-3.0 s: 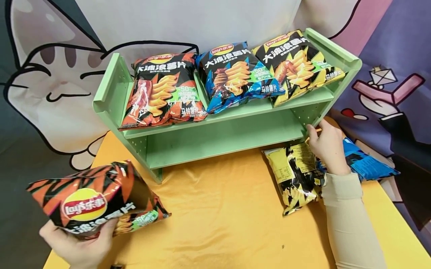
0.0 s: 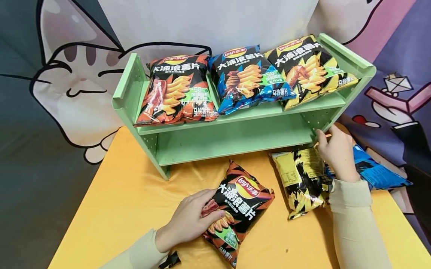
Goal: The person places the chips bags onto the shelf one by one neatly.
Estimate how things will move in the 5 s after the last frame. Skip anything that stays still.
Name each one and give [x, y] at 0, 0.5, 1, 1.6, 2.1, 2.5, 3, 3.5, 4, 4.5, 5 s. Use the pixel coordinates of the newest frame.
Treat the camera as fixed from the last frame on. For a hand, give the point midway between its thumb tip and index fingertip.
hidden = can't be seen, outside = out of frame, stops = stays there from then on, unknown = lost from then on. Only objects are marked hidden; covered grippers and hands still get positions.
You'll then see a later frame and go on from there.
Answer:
red and black chips bag: [234, 211] [218, 167] [192, 145] [192, 145] [194, 145] [190, 144] [186, 145] stops
left hand: [225, 201] [206, 159] [181, 138] [177, 139] [179, 136] [175, 138] [141, 142] [137, 130] [146, 132] stops
right hand: [320, 129] [321, 129] [320, 128] [320, 129] [320, 128] [320, 128] [320, 128] [320, 129] [319, 130] [318, 160] [312, 162]

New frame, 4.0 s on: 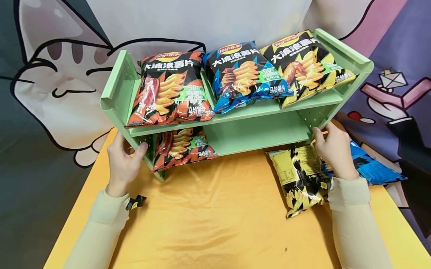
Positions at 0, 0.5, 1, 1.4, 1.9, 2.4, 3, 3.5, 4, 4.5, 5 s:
yellow and black chips bag: [300, 178] [305, 180] [302, 185] [291, 197] [282, 207] [272, 210] [248, 199] [224, 197] [225, 193] [233, 188] [232, 187]
right hand: [316, 127] [315, 158] [309, 159] [291, 168] [277, 184] [269, 195] [255, 204] [220, 213] [234, 208] [251, 214] [250, 180]

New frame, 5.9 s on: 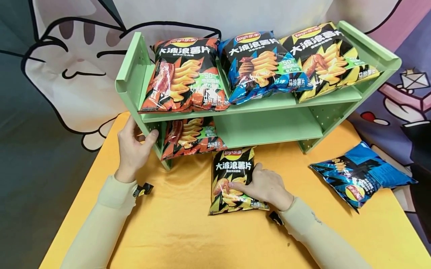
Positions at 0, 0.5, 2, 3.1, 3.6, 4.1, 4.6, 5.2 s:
yellow and black chips bag: [234, 182] [236, 182] [257, 196] [272, 145] [263, 135] [255, 131] [249, 129] [245, 129]
right hand: [243, 181] [243, 179] [265, 191] [277, 140] [268, 113] [262, 105] [253, 102] [246, 102]

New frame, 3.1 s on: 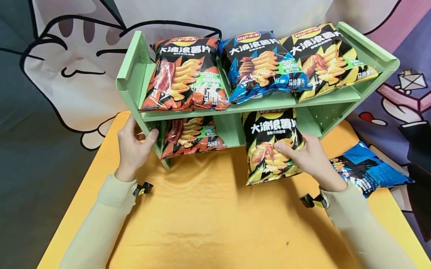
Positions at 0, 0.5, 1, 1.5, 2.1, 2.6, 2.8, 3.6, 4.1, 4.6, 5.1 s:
yellow and black chips bag: [272, 145] [263, 134] [255, 131] [249, 129] stops
right hand: [276, 139] [267, 113] [261, 104] [252, 102] [245, 102] [249, 103] [262, 111] [313, 146] [347, 174] [357, 189] [358, 183]

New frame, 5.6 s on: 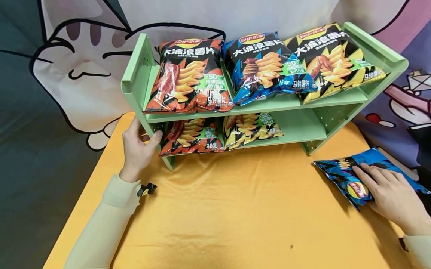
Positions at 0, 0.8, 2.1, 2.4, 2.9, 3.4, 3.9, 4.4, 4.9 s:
blue and black chips bag: [364, 176] [340, 179] [294, 200] [279, 196] [269, 189] [272, 189] stops
right hand: [364, 186] [354, 186] [306, 179] [288, 179] [273, 179] [282, 179] [288, 178] [282, 188] [282, 187]

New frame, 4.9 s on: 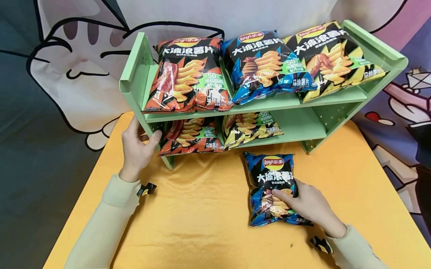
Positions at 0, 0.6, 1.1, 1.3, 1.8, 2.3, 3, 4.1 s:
blue and black chips bag: [274, 189] [281, 192] [306, 190] [317, 186] [324, 157] [323, 143] [309, 129] hidden
right hand: [282, 186] [293, 198] [314, 191] [327, 192] [339, 167] [341, 147] [321, 122] unknown

